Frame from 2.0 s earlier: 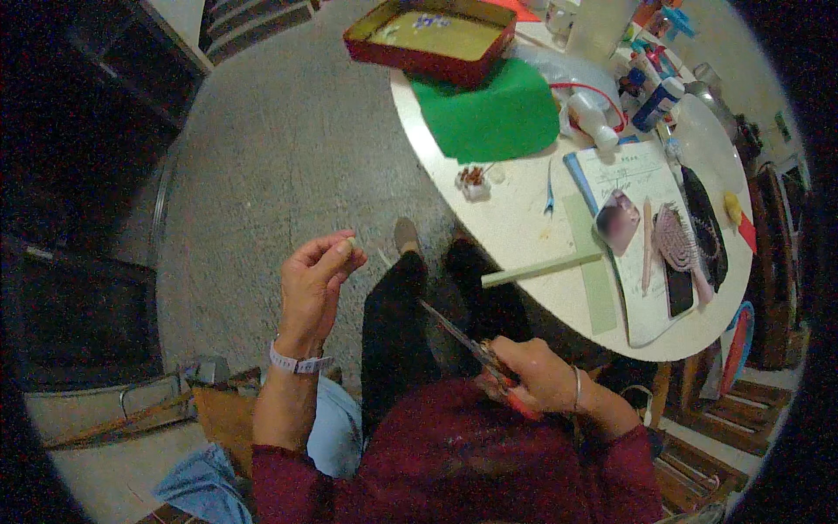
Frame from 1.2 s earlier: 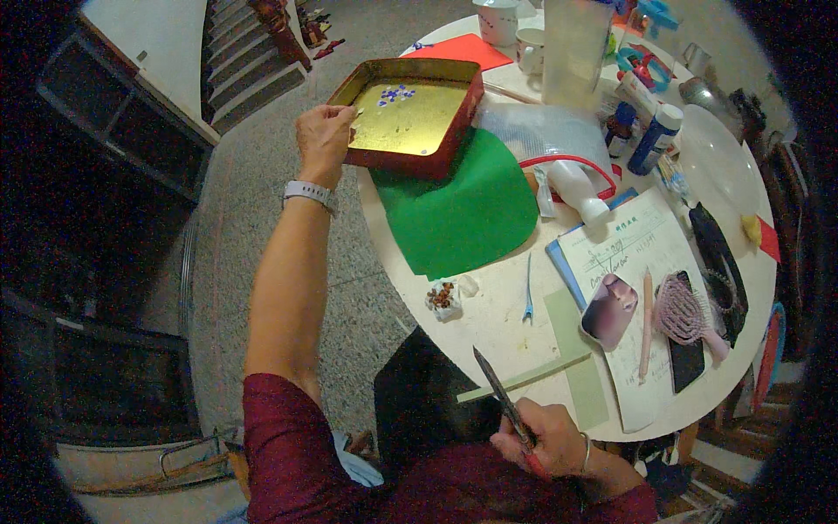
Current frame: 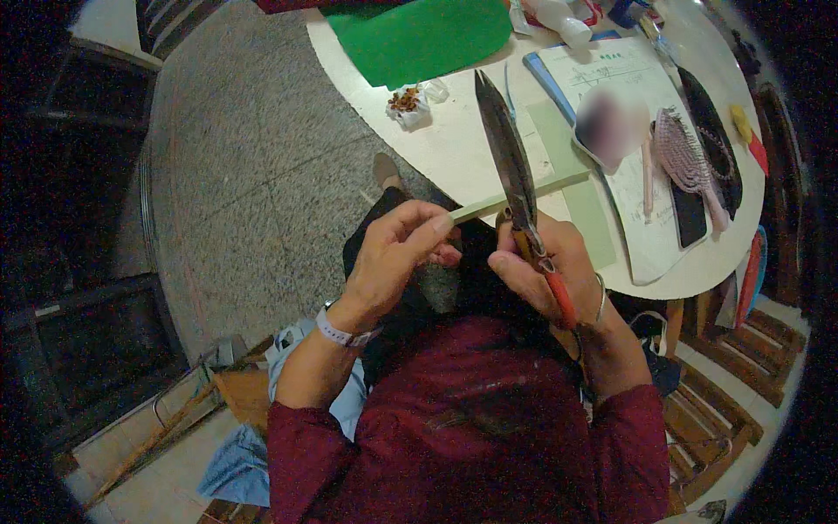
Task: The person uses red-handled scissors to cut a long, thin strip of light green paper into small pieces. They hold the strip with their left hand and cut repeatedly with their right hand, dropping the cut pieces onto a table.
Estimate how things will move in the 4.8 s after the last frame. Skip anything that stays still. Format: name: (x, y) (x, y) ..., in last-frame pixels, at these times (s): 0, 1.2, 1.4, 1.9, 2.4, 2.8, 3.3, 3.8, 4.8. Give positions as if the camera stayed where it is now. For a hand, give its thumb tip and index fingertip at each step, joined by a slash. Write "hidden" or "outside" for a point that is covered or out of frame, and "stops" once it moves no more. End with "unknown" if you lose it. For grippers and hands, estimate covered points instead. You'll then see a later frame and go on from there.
red-handled scissors: (522, 210) (499, 301) (497, 297) (501, 296) (498, 297) (495, 296) (492, 295) (493, 294) (505, 266)
long thin light green paper strip: (516, 198) (509, 193) (506, 195) (504, 193) (504, 194) (502, 196) (502, 197) (504, 195) (510, 181)
left hand: (441, 218)/(451, 223) (432, 229)/(438, 235) (429, 229)/(438, 236) (430, 234)/(437, 235) (430, 235)/(438, 233) (432, 238)/(439, 234) (433, 238)/(438, 233) (434, 236)/(439, 232) (423, 257)/(426, 253)
right hand: (496, 260)/(516, 261) (494, 336)/(509, 325) (491, 329)/(504, 325) (496, 322)/(508, 327) (490, 331)/(504, 321) (489, 330)/(503, 319) (486, 330)/(504, 318) (487, 324)/(506, 320) (485, 318)/(506, 300)

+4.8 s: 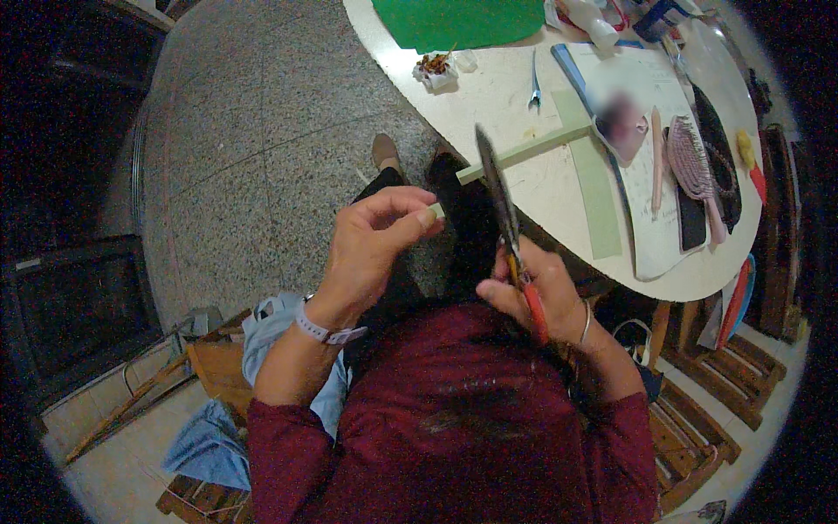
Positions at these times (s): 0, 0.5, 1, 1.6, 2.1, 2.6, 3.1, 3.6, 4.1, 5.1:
red-handled scissors: (509, 238) (494, 228) (497, 248) (443, 310) (432, 325) (433, 302) stops
small light green paper piece: (437, 211) (453, 284) (437, 301) (384, 311) (372, 282) (379, 260) stops
left hand: (429, 215)/(431, 213) (442, 286)/(441, 280) (428, 308)/(428, 298) (370, 317)/(377, 301) (362, 286)/(367, 280) (368, 264)/(376, 261) (366, 261)/(374, 258) (366, 261)/(374, 261) (365, 259)/(372, 254) (372, 269)/(383, 251)
right hand: (483, 290)/(506, 275) (463, 276)/(482, 262) (442, 299)/(463, 285) (425, 345)/(440, 347) (417, 359)/(423, 334) (418, 336)/(423, 322) (414, 334)/(422, 317) (415, 334)/(423, 321) (414, 336)/(424, 327) (417, 340)/(426, 327)

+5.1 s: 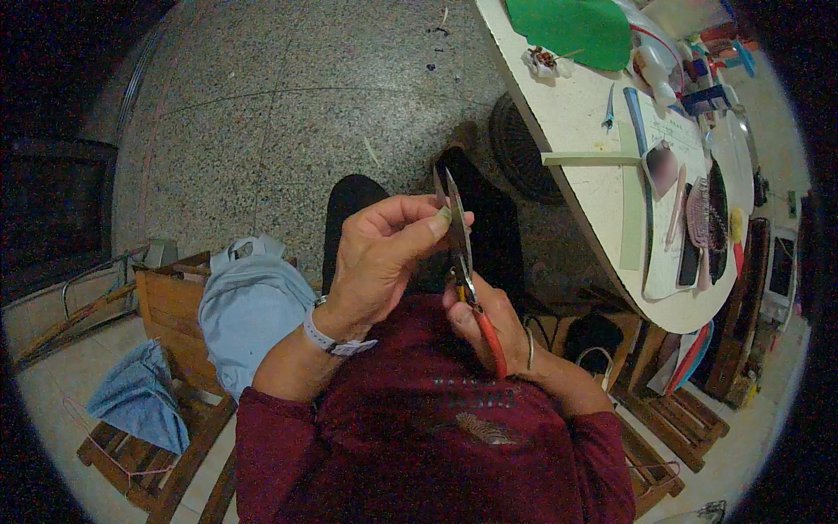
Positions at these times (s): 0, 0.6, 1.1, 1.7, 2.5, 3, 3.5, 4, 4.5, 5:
red-handled scissors: (466, 275) (464, 274) (465, 274) (478, 258) (494, 238) (497, 234) (491, 240) (493, 241) (488, 246) (485, 246)
small light green paper piece: (445, 215) (442, 214) (443, 215) (478, 195) (481, 189) (484, 186) (477, 190) (477, 190) (474, 190) (470, 193)
left hand: (438, 219)/(447, 206) (436, 216)/(444, 213) (434, 215)/(443, 209) (473, 322)/(494, 312) (632, 492)/(639, 492) (633, 489)/(636, 490) (631, 487)/(631, 492) (613, 474)/(627, 480) (260, 209)/(356, 166) unknown
right hand: (445, 312)/(452, 300) (446, 308)/(454, 299) (446, 309)/(453, 301) (478, 284)/(471, 287) (485, 265)/(478, 281) (488, 268)/(478, 275) (483, 271)/(473, 284) (473, 270)/(465, 280) (469, 275)/(466, 282) (466, 279)/(464, 283)

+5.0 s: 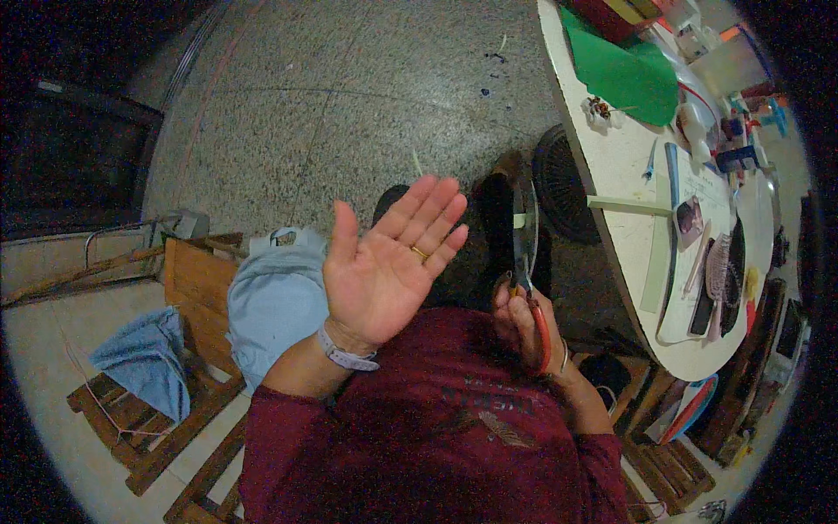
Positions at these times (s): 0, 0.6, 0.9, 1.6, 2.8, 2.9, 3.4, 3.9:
red-handled scissors: (525, 271) (522, 274) (513, 278) (504, 287) stops
small light green paper piece: (519, 220) (516, 222) (506, 225) (499, 230) (501, 234) (499, 234) (492, 236) (492, 236)
right hand: (504, 298)/(500, 302) (501, 304)/(497, 305) (495, 307)/(492, 308) (482, 319)/(487, 313) (487, 312)/(486, 310) (486, 313)/(486, 310) (481, 317)/(486, 312) (478, 319)/(486, 309)

